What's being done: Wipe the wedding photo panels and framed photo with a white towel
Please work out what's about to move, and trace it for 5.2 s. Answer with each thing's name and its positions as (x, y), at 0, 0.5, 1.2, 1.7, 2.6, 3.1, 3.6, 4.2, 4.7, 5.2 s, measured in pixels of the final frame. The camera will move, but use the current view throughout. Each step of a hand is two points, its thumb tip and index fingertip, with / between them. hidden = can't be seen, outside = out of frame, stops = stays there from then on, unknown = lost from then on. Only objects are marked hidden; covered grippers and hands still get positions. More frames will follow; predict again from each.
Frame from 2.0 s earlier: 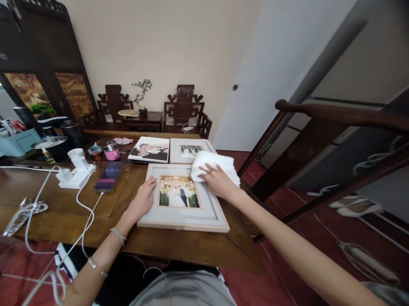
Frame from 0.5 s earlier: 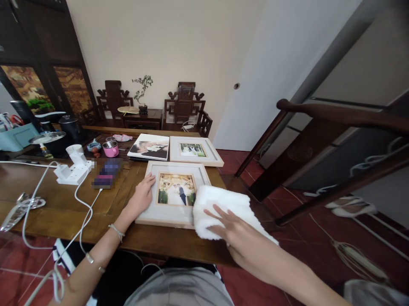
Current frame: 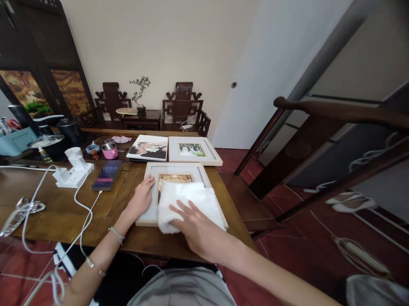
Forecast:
white folded towel: (189, 207) (187, 210) (172, 208) (171, 179) (210, 160) (203, 169) (202, 183) (212, 204) (207, 180) (208, 178)
left hand: (148, 189)/(157, 180) (149, 187)/(157, 180) (149, 180)/(155, 177) (150, 185)/(152, 176) (148, 191)/(156, 182) (148, 190)/(155, 178) (148, 191)/(158, 181) (152, 188)/(156, 179) (147, 191)/(156, 181) (151, 189)/(157, 180)
right hand: (192, 234)/(170, 224) (187, 240)/(168, 229) (164, 235)/(152, 228) (171, 196)/(159, 193) (207, 167)/(196, 168) (205, 185)/(191, 181) (215, 200)/(190, 194) (222, 223)/(194, 216) (215, 196)/(197, 192) (214, 196)/(195, 189)

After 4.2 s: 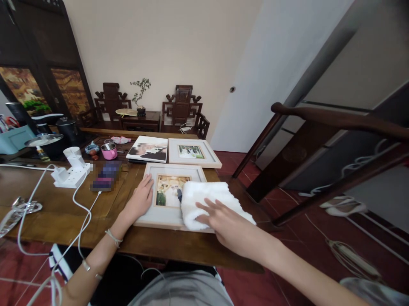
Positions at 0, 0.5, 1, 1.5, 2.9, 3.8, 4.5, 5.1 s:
white folded towel: (212, 206) (207, 182) (208, 181) (216, 211) (196, 172) (186, 174) (181, 171) (181, 206)
right hand: (222, 225)/(194, 218) (215, 198)/(196, 194) (213, 198)/(195, 191) (226, 235)/(199, 225) (194, 187)/(182, 179) (187, 190)/(171, 183) (180, 188)/(165, 182) (189, 224)/(162, 221)

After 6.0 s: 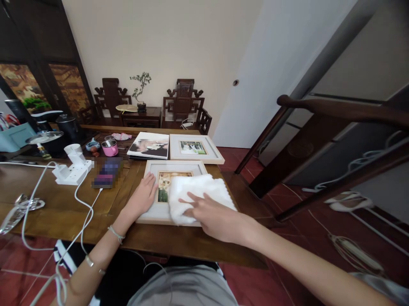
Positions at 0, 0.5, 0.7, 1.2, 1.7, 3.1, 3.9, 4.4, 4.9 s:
white folded towel: (199, 200) (184, 203) (213, 208) (193, 209) (233, 210) (217, 173) (213, 173) (226, 206) (211, 176)
left hand: (157, 186)/(158, 178) (150, 189)/(158, 178) (147, 190)/(158, 177) stops
right hand: (207, 220)/(183, 219) (195, 231)/(169, 224) (224, 238)/(193, 228) (200, 238)/(175, 228) (245, 239)/(214, 228) (219, 185)/(202, 185) (216, 187)/(197, 183) (234, 230)/(205, 221) (215, 195)/(196, 188)

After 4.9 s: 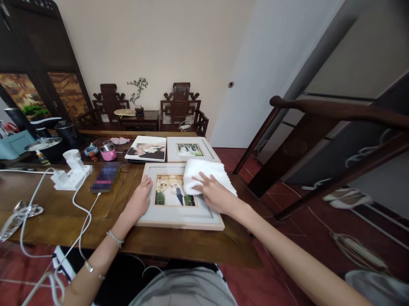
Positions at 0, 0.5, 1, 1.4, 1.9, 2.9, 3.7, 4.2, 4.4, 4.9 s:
white folded towel: (206, 178) (210, 188) (207, 186) (207, 206) (197, 180) (185, 186) (161, 167) (206, 177) (213, 202) (180, 205)
left hand: (144, 194)/(155, 182) (143, 195)/(156, 182) (144, 195)/(156, 182) (144, 195)/(156, 182) (146, 192)/(156, 182) (151, 190)/(154, 182) (149, 188)/(156, 182) stops
right hand: (211, 196)/(193, 189) (216, 210)/(193, 200) (209, 206)/(191, 198) (212, 233)/(187, 221) (195, 197)/(180, 190) (185, 205)/(167, 198) (160, 177)/(149, 175) (205, 190)/(193, 191) (213, 219)/(197, 218) (180, 228)/(165, 221)

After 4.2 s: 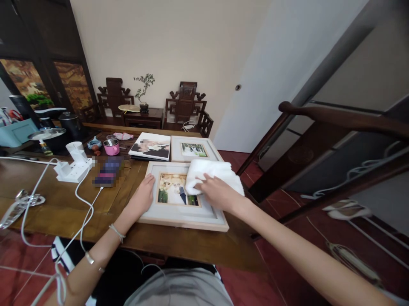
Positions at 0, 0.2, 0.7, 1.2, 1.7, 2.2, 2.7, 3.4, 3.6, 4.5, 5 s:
white folded towel: (213, 178) (220, 204) (185, 204) (196, 206) (221, 213) (221, 188) (228, 201) (173, 163) (174, 165) (226, 200) (212, 172)
right hand: (211, 191)/(198, 190) (220, 221)/(202, 218) (185, 227)/(169, 220) (191, 228)/(176, 224) (224, 235)/(201, 231) (221, 204)/(204, 198) (231, 221)/(210, 216) (170, 177)/(162, 172) (169, 178)/(163, 175) (234, 218)/(213, 218) (214, 188)/(198, 181)

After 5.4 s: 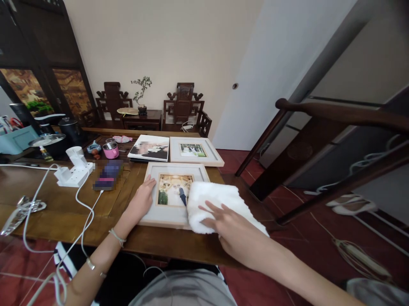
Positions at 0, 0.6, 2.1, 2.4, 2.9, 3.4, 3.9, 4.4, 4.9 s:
white folded towel: (220, 208) (204, 180) (196, 171) (197, 201) (191, 163) (186, 203) (176, 178) (173, 208) (197, 209)
left hand: (147, 192)/(158, 181) (148, 191)/(158, 179) (153, 188)/(158, 179) (156, 187)/(159, 180) (149, 191)/(157, 179) (146, 193)/(157, 179) (152, 186)/(155, 173) (150, 181)/(155, 178) (151, 185)/(154, 179)
right hand: (226, 231)/(200, 223) (202, 197)/(189, 190) (192, 189)/(180, 179) (196, 225)/(177, 214) (186, 180)/(174, 171) (189, 224)/(166, 218) (167, 194)/(156, 186) (176, 224)/(161, 228) (197, 232)/(179, 232)

